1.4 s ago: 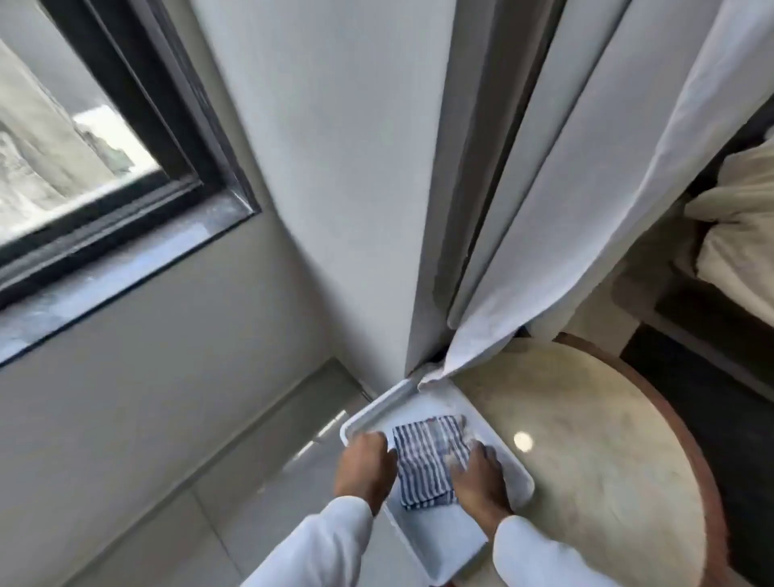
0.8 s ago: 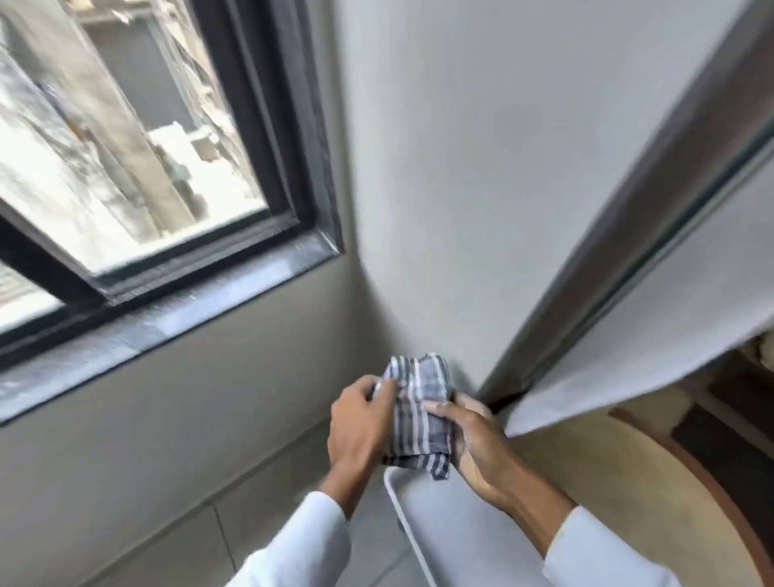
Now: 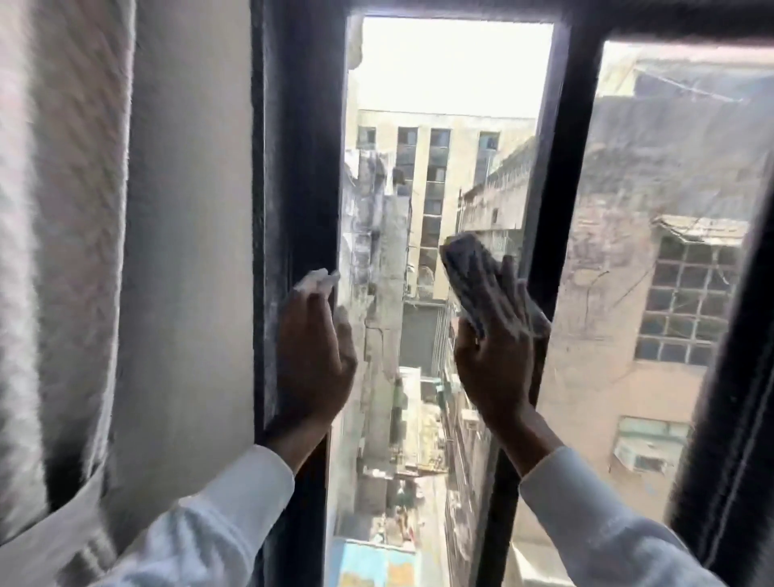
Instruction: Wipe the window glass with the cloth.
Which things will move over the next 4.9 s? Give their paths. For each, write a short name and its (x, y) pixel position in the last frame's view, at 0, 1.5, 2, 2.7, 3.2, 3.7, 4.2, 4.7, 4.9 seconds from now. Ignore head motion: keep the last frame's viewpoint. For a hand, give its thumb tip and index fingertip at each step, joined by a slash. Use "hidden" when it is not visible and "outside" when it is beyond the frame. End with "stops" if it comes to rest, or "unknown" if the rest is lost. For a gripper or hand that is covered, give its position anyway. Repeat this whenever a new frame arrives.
blue and white striped cloth: (486, 286) (433, 300) (479, 251) (568, 350) (681, 292) (618, 345) (670, 268) (645, 317) (650, 351)
left hand: (335, 309)/(328, 280) (352, 309)/(320, 256) (343, 299)/(309, 254) (551, 286)/(559, 197) (555, 318)/(566, 198) (558, 319)/(565, 199) (560, 325)/(571, 196) (557, 314)/(573, 210) (623, 330)/(570, 279)
right hand: (472, 316)/(474, 260) (412, 326)/(403, 280) (489, 293)/(457, 241) (586, 382)/(564, 332) (639, 290)/(662, 247) (576, 359)/(592, 311) (637, 279)/(644, 238) (615, 322)/(616, 299) (673, 322)/(661, 301)

